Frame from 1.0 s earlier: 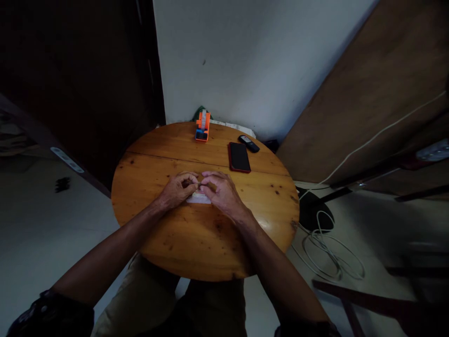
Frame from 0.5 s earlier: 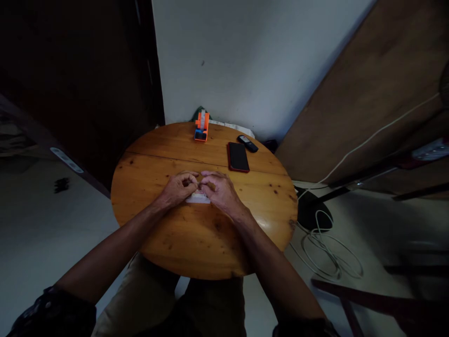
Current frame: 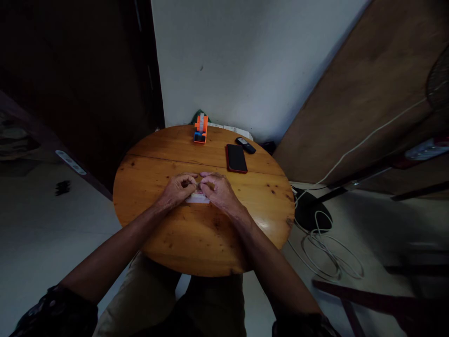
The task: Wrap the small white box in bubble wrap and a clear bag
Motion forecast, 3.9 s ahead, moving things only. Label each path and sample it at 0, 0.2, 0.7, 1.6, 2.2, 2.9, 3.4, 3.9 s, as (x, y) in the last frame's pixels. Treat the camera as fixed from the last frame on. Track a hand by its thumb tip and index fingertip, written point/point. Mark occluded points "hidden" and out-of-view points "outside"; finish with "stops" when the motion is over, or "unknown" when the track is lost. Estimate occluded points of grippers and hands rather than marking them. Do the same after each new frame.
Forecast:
bubble wrap sheet: (198, 197) (197, 196) (198, 195) (198, 194) (198, 194) (200, 195) (202, 191) (203, 186)
left hand: (195, 186)/(195, 187) (195, 187)/(195, 187) (197, 189)/(199, 179) (198, 190)/(200, 180) (181, 180)/(184, 171) (200, 193)/(198, 173) (201, 199)/(199, 170) (203, 199)/(197, 167)
right hand: (201, 184)/(197, 187) (201, 184)/(198, 187) (202, 185)/(197, 188) (208, 181)/(205, 180) (213, 179)/(211, 177) (206, 177)/(205, 180) (219, 166)/(218, 167) (211, 170)/(211, 177)

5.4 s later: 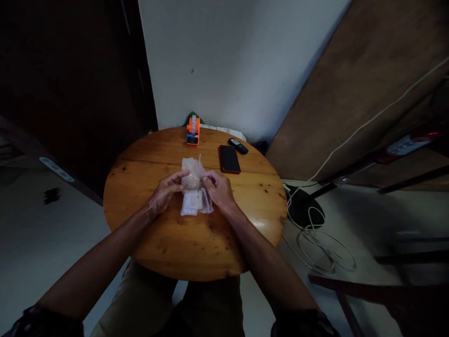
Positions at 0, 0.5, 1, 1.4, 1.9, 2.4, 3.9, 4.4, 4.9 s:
bubble wrap sheet: (195, 188) (198, 184) (198, 183) (193, 179) (193, 182) (190, 196) (182, 192) (188, 195) (190, 192)
left hand: (184, 187)/(189, 173) (191, 188)/(186, 177) (189, 187)/(186, 179) (170, 179)/(171, 176) (175, 184)/(181, 169) (173, 212)/(179, 204) (199, 232)/(204, 201) (201, 232)/(207, 200) (209, 213)/(210, 190)
right hand: (202, 178)/(201, 178) (208, 174)/(208, 177) (210, 173)/(211, 175) (214, 174)/(213, 172) (211, 172)/(206, 169) (196, 219)/(202, 223) (189, 190)/(194, 191) (218, 192)/(215, 192) (219, 190)/(217, 189)

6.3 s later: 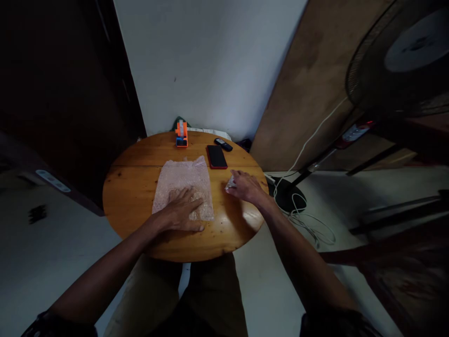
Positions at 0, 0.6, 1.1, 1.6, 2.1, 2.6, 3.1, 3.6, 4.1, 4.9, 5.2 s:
small white box with red logo: (231, 183) (191, 178) (188, 185) stops
bubble wrap sheet: (183, 189) (183, 189) (183, 189) (183, 189) (183, 189) (183, 189) (183, 189) (185, 178) stops
left hand: (202, 231)/(203, 200) (201, 228)/(204, 198) (177, 209)/(178, 181) (183, 208)/(181, 181) (181, 208)/(181, 180) (173, 219)/(177, 202) (173, 211)/(176, 215) (174, 182)/(174, 182) (185, 184)/(183, 183) (188, 184)/(185, 183) (187, 185)/(187, 183)
right hand: (227, 188)/(228, 175) (185, 185)/(184, 171) (192, 193)/(187, 178) (191, 196)/(185, 180) (190, 195)/(184, 181) (189, 194)/(184, 179) (188, 195)/(183, 178) (194, 183)/(194, 180) (196, 183)/(196, 182) (196, 187)/(198, 183) (197, 187)/(198, 182)

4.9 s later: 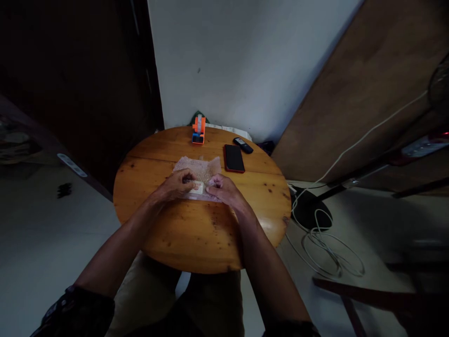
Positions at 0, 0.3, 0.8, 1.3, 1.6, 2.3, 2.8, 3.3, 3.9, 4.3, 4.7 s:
left hand: (198, 185)/(195, 183) (197, 186)/(196, 184) (198, 185)/(199, 184) (172, 185)/(178, 180) (172, 186)/(173, 179) (174, 183)/(172, 185) (188, 184)/(187, 183) (194, 190)/(196, 188) (195, 191)/(201, 185) stops
right hand: (206, 189)/(209, 185) (207, 189)/(209, 184) (195, 191)/(193, 193) (192, 196)/(186, 187) (187, 196)/(184, 189) (187, 194)/(185, 190) (197, 191)/(191, 180) (208, 185)/(199, 177) (218, 187)/(223, 182) (214, 189)/(220, 175) (205, 182)/(209, 171)

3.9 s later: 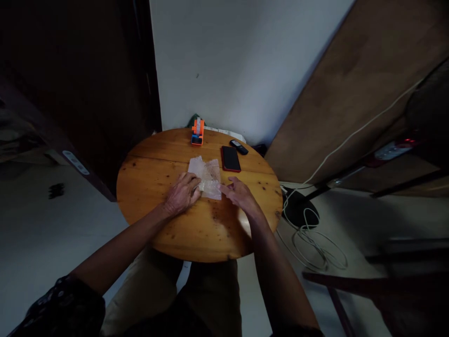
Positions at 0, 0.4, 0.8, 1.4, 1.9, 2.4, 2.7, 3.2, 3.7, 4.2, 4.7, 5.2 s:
bubble wrap sheet: (206, 178) (206, 177) (201, 175) (200, 174) (200, 175) (200, 178) (199, 178) (201, 175) (200, 173) (201, 171) (198, 187) (195, 194)
left hand: (197, 188)/(202, 183) (197, 188)/(202, 183) (198, 188)/(203, 184) (197, 188)/(199, 171) (198, 186)/(198, 184) (197, 188)/(198, 183) (197, 188)/(202, 180) (197, 188)/(203, 184) (197, 189)/(204, 186) (196, 188)/(202, 181) (197, 189)/(191, 171) (193, 196)/(198, 184)
right hand: (218, 185)/(222, 180) (214, 186)/(218, 174) (206, 179)/(209, 170) (202, 185)/(200, 171) (202, 191)/(200, 168) (204, 176)/(198, 176) (201, 175)/(197, 177) (212, 170)/(213, 168) (201, 170)/(206, 170) (204, 167)/(206, 163) (204, 187)/(199, 186) (200, 200)/(195, 193)

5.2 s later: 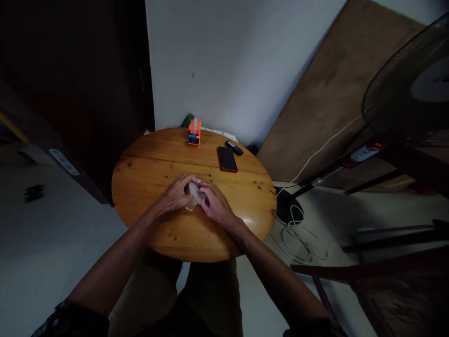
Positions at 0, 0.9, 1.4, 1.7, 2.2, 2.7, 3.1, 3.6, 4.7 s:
bubble wrap sheet: (196, 195) (198, 184) (199, 185) (198, 186) stops
left hand: (194, 196)/(198, 185) (199, 188)/(197, 173) (202, 188)/(190, 165) (201, 189)/(191, 166) (200, 185)/(193, 166) (195, 180)/(191, 167) (194, 181)/(191, 168) (193, 181)/(193, 172) (187, 178)/(184, 171)
right hand: (200, 200)/(195, 194) (200, 178)/(202, 182) (201, 177)/(200, 181) (200, 178)/(198, 178) (201, 176)/(197, 175) (198, 179)/(192, 178) (199, 178)/(192, 178) (197, 189)/(192, 187) (202, 185)/(201, 177)

